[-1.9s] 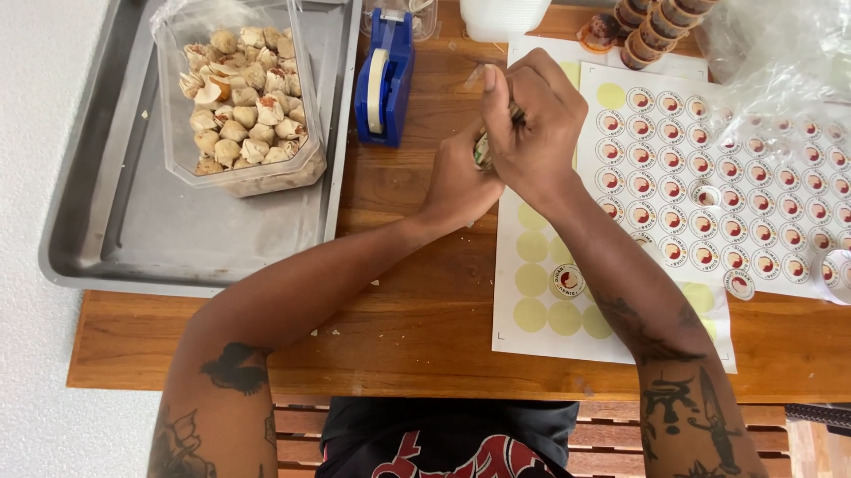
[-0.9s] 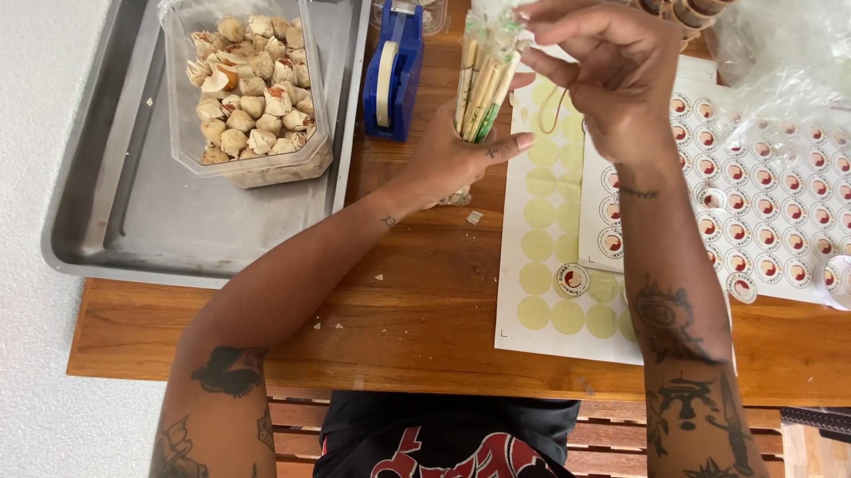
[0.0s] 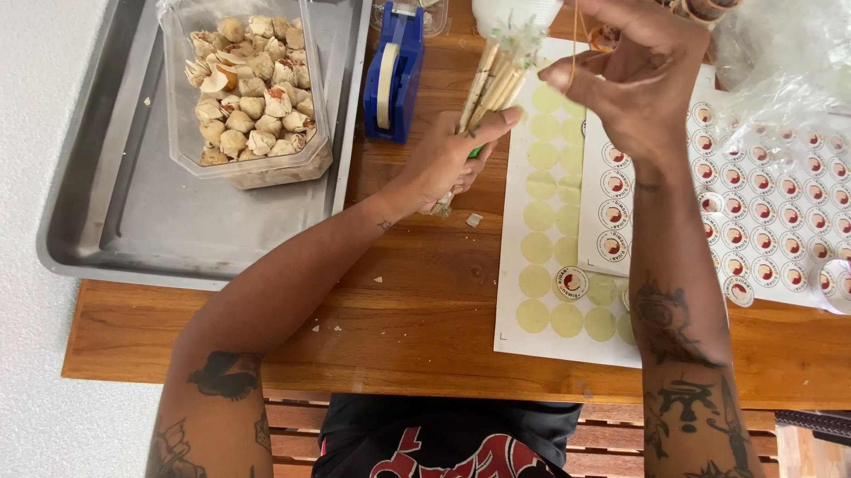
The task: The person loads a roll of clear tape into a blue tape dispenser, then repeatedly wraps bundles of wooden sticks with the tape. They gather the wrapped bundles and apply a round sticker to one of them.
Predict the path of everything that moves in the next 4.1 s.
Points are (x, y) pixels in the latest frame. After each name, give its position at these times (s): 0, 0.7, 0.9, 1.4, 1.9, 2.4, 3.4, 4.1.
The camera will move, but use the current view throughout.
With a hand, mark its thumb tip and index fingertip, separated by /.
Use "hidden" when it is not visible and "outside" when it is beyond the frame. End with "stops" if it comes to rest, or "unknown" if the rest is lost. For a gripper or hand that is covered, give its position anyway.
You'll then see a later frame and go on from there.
bundle of wrapped wooden chopsticks: (479, 113) (430, 88) (457, 98) (488, 140) (430, 87) (433, 88) (496, 152) (535, 64)
thin rubber band: (574, 40) (551, 32) (545, 46) (531, 78) (490, 44) (536, 47) (532, 116) hidden
left hand: (515, 121)/(478, 163) (425, 31)/(435, 109) (455, 64)/(464, 136) (520, 155)/(477, 179) (417, 26)/(434, 110) (422, 43)/(438, 111) (524, 157)/(492, 187) (499, 112)/(494, 81)
right hand: (541, 67)/outside (731, 13)/(726, 43) (626, 34)/outside (508, 80)/(501, 62) (609, 78)/(623, 64) (660, 53)/(636, 68) (514, 138)/(511, 119) (569, 54)/(575, 53)

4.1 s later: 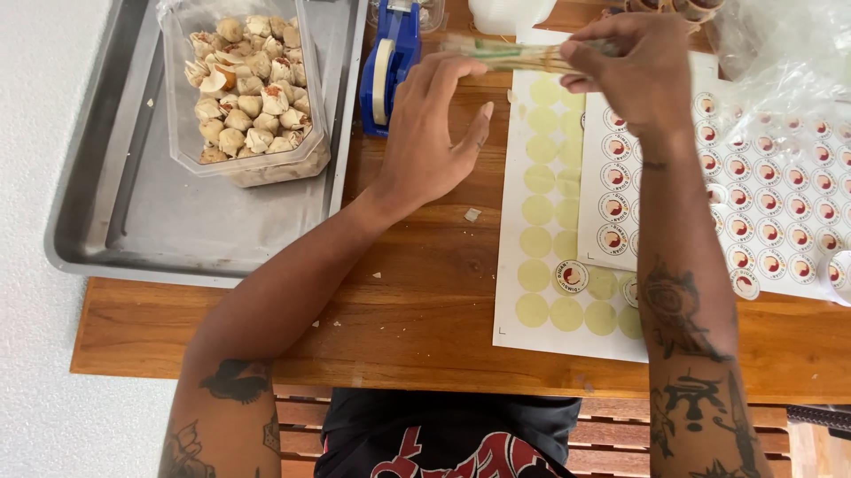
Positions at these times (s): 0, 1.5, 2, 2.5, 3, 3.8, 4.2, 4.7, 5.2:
bundle of wrapped wooden chopsticks: (529, 57) (497, 57) stops
round red and white logo sticker: hidden hidden (523, 198) (547, 144) (539, 144) (536, 144) (542, 143) (543, 140) (541, 147)
left hand: (489, 104)/(484, 74) (515, 153)/(508, 161) (498, 171)/(499, 168) (507, 191)/(514, 171) (505, 191)/(516, 169) (513, 177)/(524, 157) (519, 179)/(524, 161) (523, 177)/(524, 162) (521, 185)/(526, 162)
right hand: (561, 46)/(567, 45) (559, 139)/(559, 127) (527, 201)/(527, 191) (549, 151)/(546, 146) (536, 152)/(536, 147) (526, 163)/(528, 154) (527, 171)/(531, 161) (530, 160)/(533, 154) (539, 157)/(539, 157)

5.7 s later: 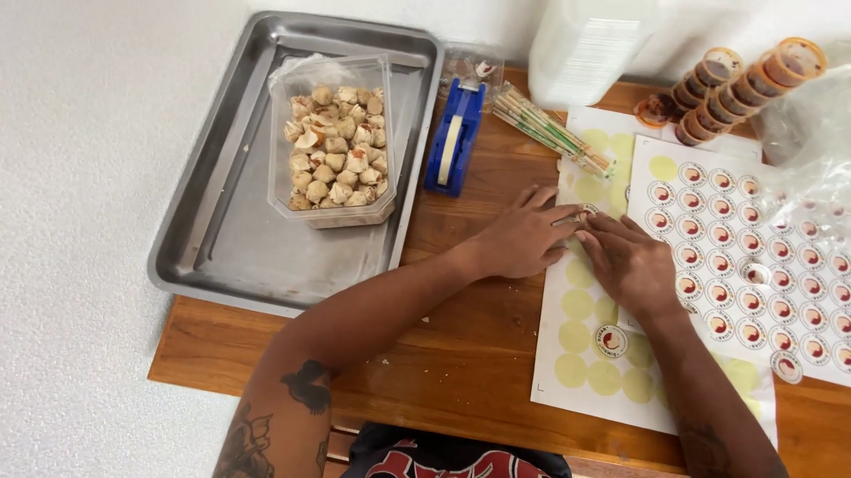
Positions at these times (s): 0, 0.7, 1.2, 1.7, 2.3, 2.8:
bundle of wrapped wooden chopsticks: (553, 133) (553, 133) (558, 138) (610, 164) (605, 179) (581, 171)
left hand: (564, 252)/(578, 227) (556, 220)/(571, 204) (491, 157)/(481, 136) (554, 210)/(551, 140) (566, 217)/(559, 217) (540, 200)/(544, 152)
right hand: (577, 232)/(580, 232) (587, 239)/(588, 235) (596, 171)/(593, 144) (642, 152)/(643, 147) (572, 175)/(581, 204) (647, 155)/(628, 159)

